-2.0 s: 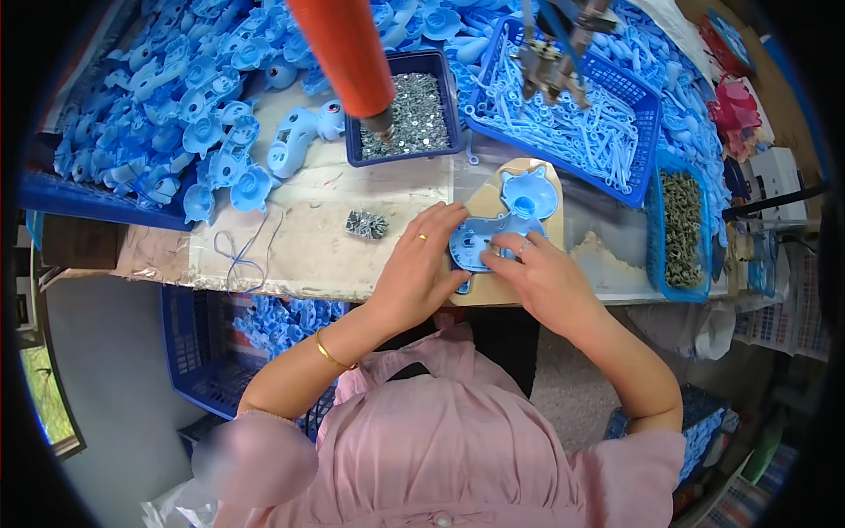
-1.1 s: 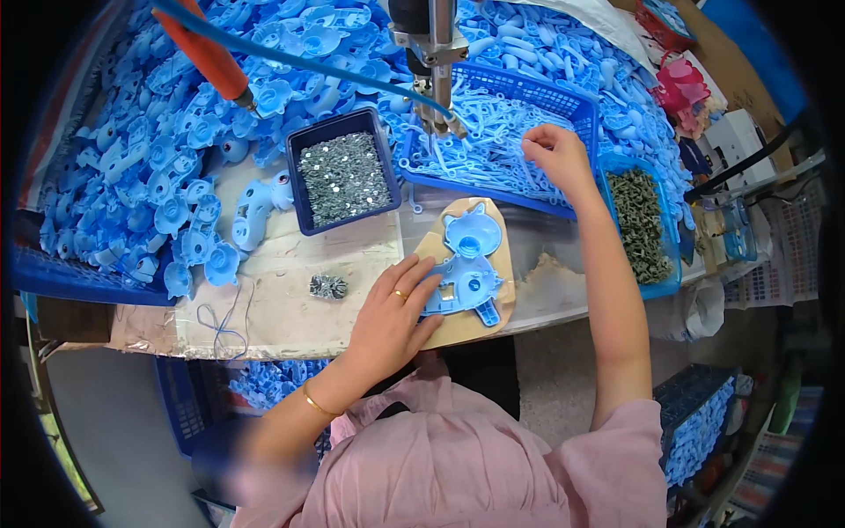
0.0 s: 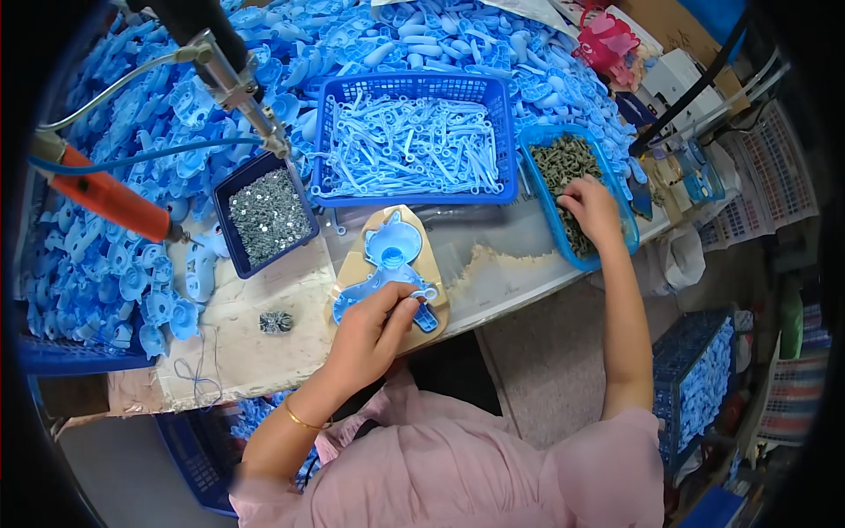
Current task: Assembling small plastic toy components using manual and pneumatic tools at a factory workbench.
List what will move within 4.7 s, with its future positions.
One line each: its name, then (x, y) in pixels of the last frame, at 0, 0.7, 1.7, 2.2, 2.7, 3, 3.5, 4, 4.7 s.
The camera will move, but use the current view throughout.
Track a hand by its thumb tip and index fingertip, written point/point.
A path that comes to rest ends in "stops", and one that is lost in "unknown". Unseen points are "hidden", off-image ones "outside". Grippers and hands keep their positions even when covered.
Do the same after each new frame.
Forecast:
orange electric screwdriver: (112, 198) (112, 198) (112, 198) (112, 198) (112, 198) (112, 198) (112, 198) (144, 158) (213, 142)
thin blue rod with ring end: (422, 293) (425, 296) (426, 309) (393, 310) (382, 298) stops
small dark metal spring: hidden (552, 206) (429, 303) (410, 298) (403, 292) (406, 297) (402, 292) stops
left hand: (413, 306)/(416, 299) (418, 306)/(421, 300) (426, 313)/(412, 305) (403, 321)/(388, 294) (369, 312)/(358, 292) (370, 311)/(362, 305) (372, 303)/(363, 302) (272, 260)/(263, 258) (276, 234)/(275, 231)
right hand: (564, 199)/(569, 190) (562, 197)/(557, 199) (438, 295)/(436, 300) (423, 297)/(416, 278) (413, 283)/(414, 267) (414, 292)/(406, 275) (417, 283)/(411, 276) (102, 157)/(117, 84) (195, 211)/(195, 160)

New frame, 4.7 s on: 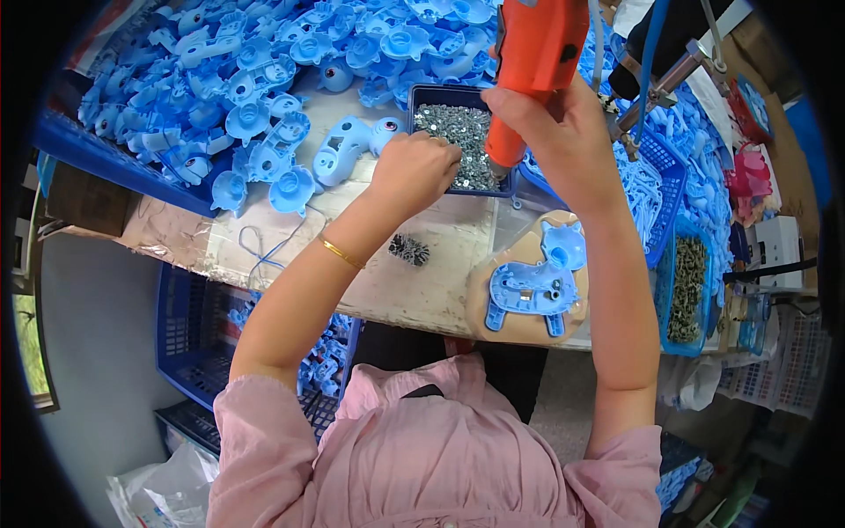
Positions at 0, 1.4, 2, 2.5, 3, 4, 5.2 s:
orange electric screwdriver: (535, 59) (601, 203) (593, 204) (367, 6) stops
black and silver pneumatic screwdriver: (654, 66) (654, 66) (654, 66) (654, 66) (676, 186) (687, 125) (471, 78)
blue cat-shaped toy shell: (541, 279) (541, 279) (541, 279) (541, 279) (541, 279) (567, 297) hidden
small blue toy leg: (554, 323) (554, 323) (554, 323) (554, 323) (554, 323) (552, 358) hidden
left hand: (451, 168)/(450, 163) (513, 306)/(511, 254) (520, 288)/(512, 251) (507, 306)/(506, 275) (528, 321)/(538, 300) (527, 342)/(536, 326) (559, 332)/(603, 320)
right hand: (485, 103)/(495, 55) (529, 226)/(528, 209) (524, 224)/(534, 211) (717, 134)/(744, 86) (708, 144)/(706, 111) unknown

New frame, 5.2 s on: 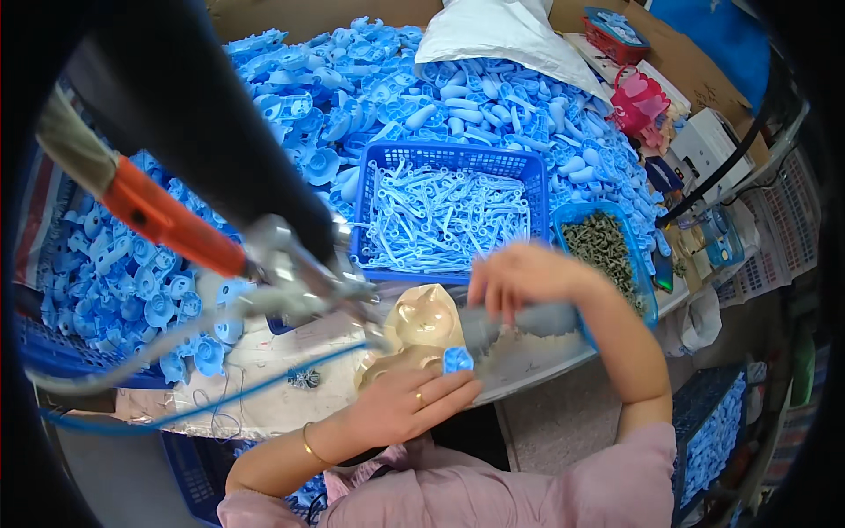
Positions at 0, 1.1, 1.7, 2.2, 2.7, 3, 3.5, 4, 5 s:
blue cat-shaped toy shell: (231, 311) (231, 311) (231, 311) (212, 291) (360, 377) (415, 359) (420, 355) stops
small blue toy leg: (457, 362) (378, 376) (385, 410) stops
small blue toy leg: hidden (515, 125) (452, 381) (455, 389) stops
left hand: (445, 405)/(478, 383) (382, 415)/(389, 397) (339, 385)/(333, 363) (229, 315)/(199, 296) (321, 370)/(372, 389) (389, 395)/(374, 348) (398, 406)/(378, 352) (398, 398)/(379, 352) (448, 400)/(457, 380)
right hand: (475, 260)/(485, 288) (530, 120)/(517, 113) (460, 366)/(442, 358) (452, 347)/(445, 341) (390, 414)/(358, 409) (445, 395)/(416, 382) (445, 395)/(406, 381) (457, 248)/(454, 240) (589, 287)/(586, 278)

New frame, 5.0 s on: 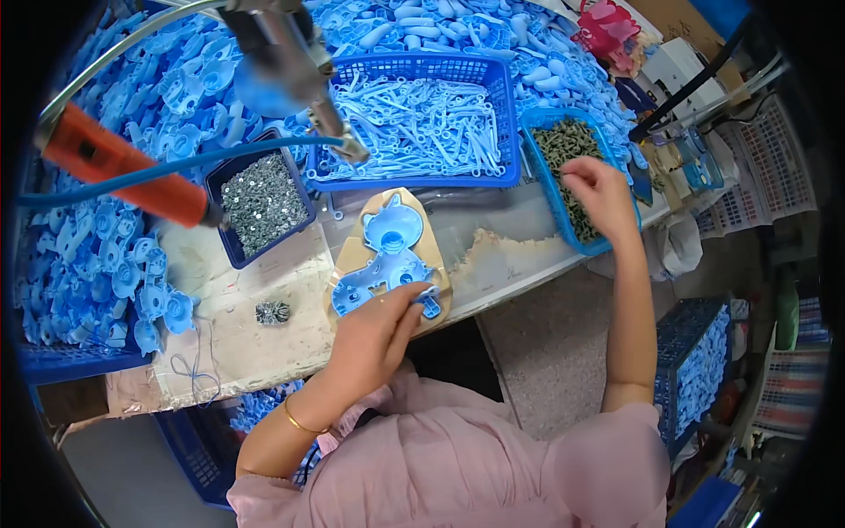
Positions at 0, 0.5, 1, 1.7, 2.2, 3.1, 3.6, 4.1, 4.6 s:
orange electric screwdriver: (125, 165) (125, 165) (125, 165) (125, 165) (125, 165) (125, 165) (125, 165) (149, 129) (260, 93)
thin blue rod with ring end: (425, 293) (425, 296) (425, 285) (421, 291) (385, 285) (393, 283) stops
small dark metal spring: hidden hidden (431, 270) (422, 291) (407, 280) (411, 277) (410, 274) (403, 275) (403, 275)
left hand: (420, 314)/(427, 290) (417, 312)/(421, 294) (418, 291)/(407, 287) (413, 302)/(408, 297) (373, 304)/(353, 271) (364, 293)/(357, 294) (370, 295)/(360, 294) (326, 278)/(321, 272) (280, 220)/(268, 217)
right hand: (557, 187)/(553, 178) (577, 180)/(572, 165) (437, 263)/(432, 263) (421, 285)/(416, 285) (413, 270)/(409, 258) (417, 272)/(409, 261) (419, 275)/(413, 261) (71, 169)/(83, 110) (151, 201)/(154, 154)

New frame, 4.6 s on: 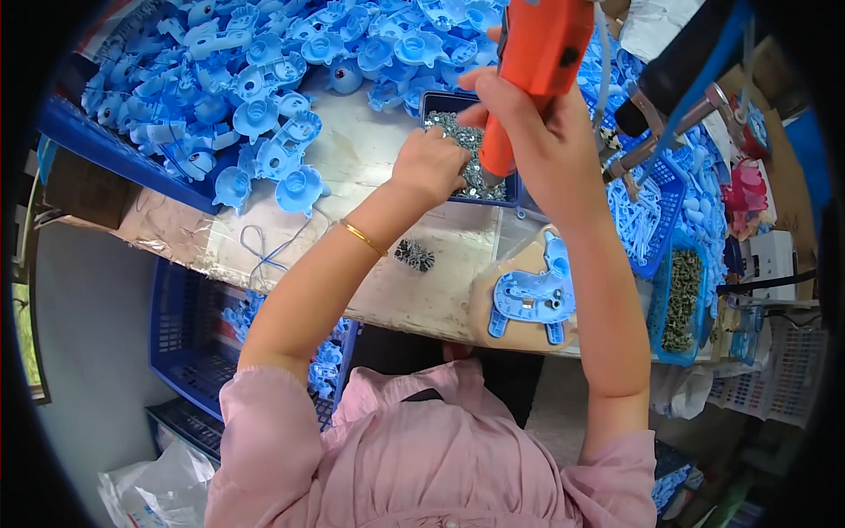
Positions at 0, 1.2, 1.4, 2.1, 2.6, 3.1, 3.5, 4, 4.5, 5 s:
orange electric screwdriver: (531, 69) (623, 208) (612, 214) (605, 224) (599, 207) (478, 71) stops
black and silver pneumatic screwdriver: (673, 99) (673, 99) (673, 99) (673, 99) (673, 99) (673, 99) (675, 159) (670, 254) (690, 168) (579, 4)
blue cat-shaped toy shell: (539, 288) (539, 288) (539, 288) (539, 288) (539, 288) (539, 288) (539, 288) (539, 288) (553, 285) (331, 368)
left hand: (464, 179)/(454, 168) (517, 304)/(514, 264) (514, 322)/(516, 260) (512, 320)/(515, 265) (515, 319)/(515, 260) (515, 326)/(517, 284) (529, 333)/(537, 306) (538, 327)/(546, 309) (535, 325)/(541, 317) (309, 397)/(302, 381)
right hand: (481, 81)/(489, 43) (559, 224)/(547, 198) (550, 230)/(547, 209) (548, 234)/(544, 233) (533, 225)/(539, 207) (768, 157)/(758, 134) (741, 95)/(715, 28) (706, 232)/(692, 210) (791, 127)/(768, 97) (698, 164)/(700, 148)

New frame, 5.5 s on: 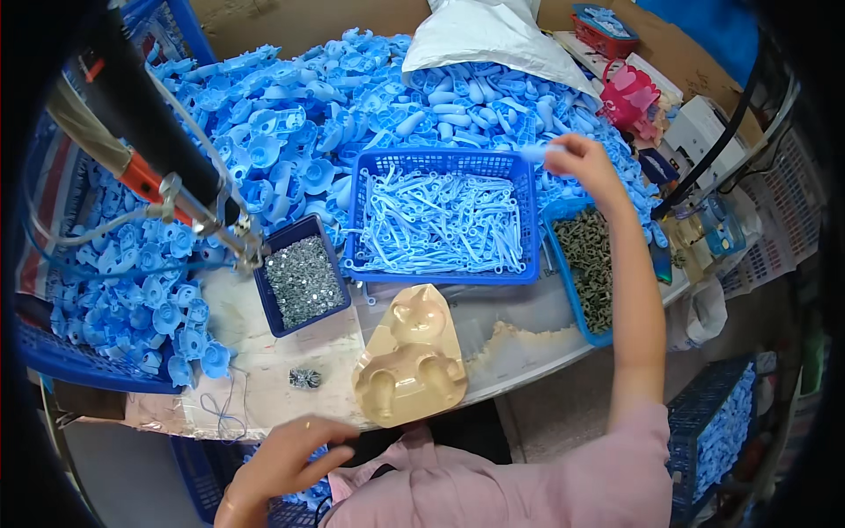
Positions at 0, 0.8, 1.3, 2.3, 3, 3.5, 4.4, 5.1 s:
blue cat-shaped toy shell: (201, 345) (201, 345) (201, 345) (200, 348) (397, 330) (405, 352) (405, 361) (403, 346)
small blue toy leg: (536, 153) (414, 386) (382, 394) (371, 404) (371, 404) (371, 404) (371, 404) hidden
small blue toy leg: hidden hidden (487, 127) (430, 382) (438, 386) stops
left hand: (347, 463)/(351, 433) (417, 402)/(418, 381) (387, 422)/(390, 398) (220, 380)/(217, 369) (334, 419)/(302, 361) (391, 408)/(366, 354) (385, 404)/(360, 353) (424, 389)/(422, 356)
right hand: (547, 154)/(547, 152) (479, 132)/(475, 130) (478, 127)/(479, 128) (407, 374)/(399, 366) (417, 385)/(407, 342) (426, 392)/(398, 382) (418, 355)/(403, 344) (450, 368)/(445, 359)

